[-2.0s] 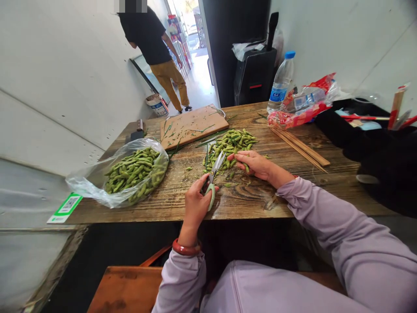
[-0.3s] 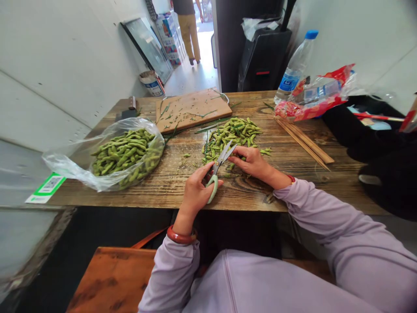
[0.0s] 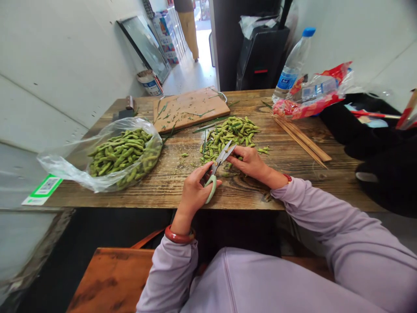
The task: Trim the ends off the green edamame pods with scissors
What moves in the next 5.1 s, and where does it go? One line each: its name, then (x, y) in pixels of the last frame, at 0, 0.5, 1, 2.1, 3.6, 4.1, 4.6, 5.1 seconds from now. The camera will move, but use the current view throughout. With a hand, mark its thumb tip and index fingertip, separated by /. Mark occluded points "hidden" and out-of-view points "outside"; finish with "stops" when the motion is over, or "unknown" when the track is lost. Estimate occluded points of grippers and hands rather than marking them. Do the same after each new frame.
handful of green edamame pods: (235, 156) (235, 155) (234, 155) (242, 156) (237, 158) (237, 159) (237, 159) (267, 134)
left hand: (220, 181)/(214, 162) (217, 176)/(214, 164) (215, 176)/(213, 165) (219, 179)/(214, 162) (217, 177)/(215, 166) (219, 177)/(215, 164) (217, 177)/(216, 166) (213, 175)/(210, 162)
right hand: (224, 157)/(225, 160) (224, 158)/(223, 160) (225, 157)/(226, 160) (233, 144)/(233, 149) (230, 146)/(231, 153) (228, 147)/(229, 152) (226, 148)/(231, 154) (265, 112)/(266, 129)

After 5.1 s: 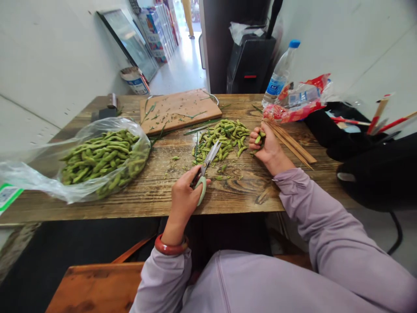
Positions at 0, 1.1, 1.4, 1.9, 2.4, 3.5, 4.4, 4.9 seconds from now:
handful of green edamame pods: (259, 138) (247, 144) (243, 148) (242, 151) (240, 150) (235, 157) stops
right hand: (257, 116)/(258, 133) (237, 149)/(234, 148) (230, 150)/(227, 152) (228, 155)/(222, 155) (227, 151)/(224, 154) (221, 159)/(219, 163) stops

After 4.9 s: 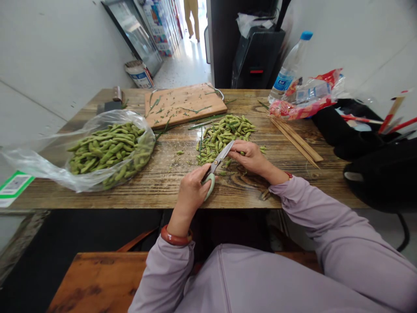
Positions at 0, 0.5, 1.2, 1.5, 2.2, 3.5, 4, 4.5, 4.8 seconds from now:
scissors with pale green handles: (213, 168) (208, 165) (212, 166) (212, 166) (213, 168) (204, 164) stops
handful of green edamame pods: (240, 153) (246, 145) (247, 147) (246, 147) (246, 148) (268, 136) (271, 139) (257, 147) (257, 138)
left hand: (214, 177)/(213, 165) (211, 174)/(207, 161) (215, 177)/(211, 161) (215, 178)/(212, 161) (216, 177)/(213, 164) (208, 173)/(205, 160) stops
right hand: (226, 153)/(223, 158) (231, 145)/(232, 145) (232, 146)/(231, 145) (230, 148)/(229, 147) (229, 148)/(229, 150) (263, 114)/(266, 124) (260, 144)/(261, 143) (248, 153)/(249, 152) (247, 140)/(243, 141)

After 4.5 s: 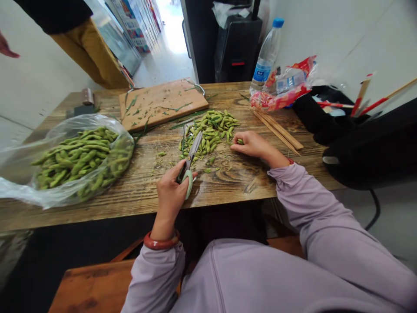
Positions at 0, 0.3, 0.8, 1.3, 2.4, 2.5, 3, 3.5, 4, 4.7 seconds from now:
scissors with pale green handles: (188, 163) (189, 164) (189, 165) (190, 164) (198, 168) stops
handful of green edamame pods: (240, 142) (239, 133) (240, 131) (233, 144) (227, 146) (226, 147) (225, 148) (225, 147) (223, 147) (225, 143)
left hand: (193, 173)/(187, 160) (193, 173)/(188, 161) (193, 173)/(188, 161) (193, 174)/(189, 162) (203, 179)/(198, 162) (202, 178)/(198, 163) (201, 177)/(199, 165) (198, 176)/(195, 164) (199, 177)/(195, 163) (203, 178)/(197, 161)
right hand: (231, 149)/(233, 148) (230, 136)/(226, 137) (236, 134)/(236, 132) (228, 148)/(227, 147) (212, 151)/(213, 150) (212, 151)/(212, 150) (210, 153)/(214, 154) (213, 151)/(216, 152) (216, 144)/(217, 142) (214, 145)/(214, 144)

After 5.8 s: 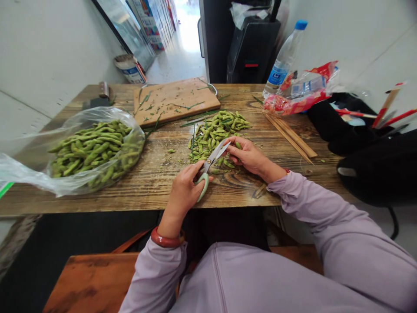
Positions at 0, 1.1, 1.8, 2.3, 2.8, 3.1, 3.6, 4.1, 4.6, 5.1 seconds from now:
handful of green edamame pods: (237, 146) (236, 148) (252, 133) (245, 138) (239, 151) (242, 146) (240, 149) (240, 149) (241, 146) (242, 144)
left hand: (209, 176)/(206, 163) (208, 175)/(205, 163) (204, 174)/(199, 160) (204, 174)/(198, 160) (204, 174)/(200, 160) (206, 175)/(202, 160) (210, 178)/(207, 161) (209, 177)/(207, 164) (204, 174)/(202, 161) (204, 174)/(201, 161)
right hand: (224, 147)/(223, 146) (221, 149)/(223, 149) (242, 134)/(239, 135) (240, 138)/(238, 137) (234, 151)/(232, 150) (229, 148)/(227, 149) (222, 152)/(222, 155) (222, 152)/(222, 155) (224, 147)/(224, 147) (226, 148)/(224, 145)

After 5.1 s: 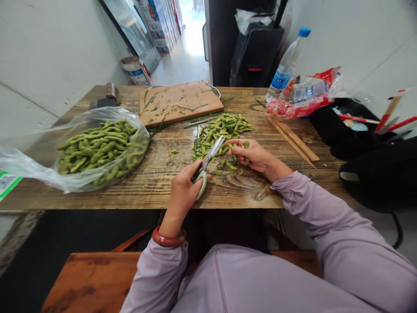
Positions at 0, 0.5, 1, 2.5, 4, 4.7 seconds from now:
handful of green edamame pods: (246, 145) (244, 150) (244, 150) (241, 152) (254, 136) hidden
left hand: (207, 175)/(204, 161) (212, 177)/(209, 163) (215, 180)/(211, 162) (213, 179)/(211, 163) (205, 177)/(205, 163) (205, 179)/(206, 163)
right hand: (230, 149)/(228, 146) (226, 154)/(226, 152) (226, 155)/(226, 153) (222, 158)/(223, 158) (242, 120)/(250, 127) (16, 104)/(53, 104)

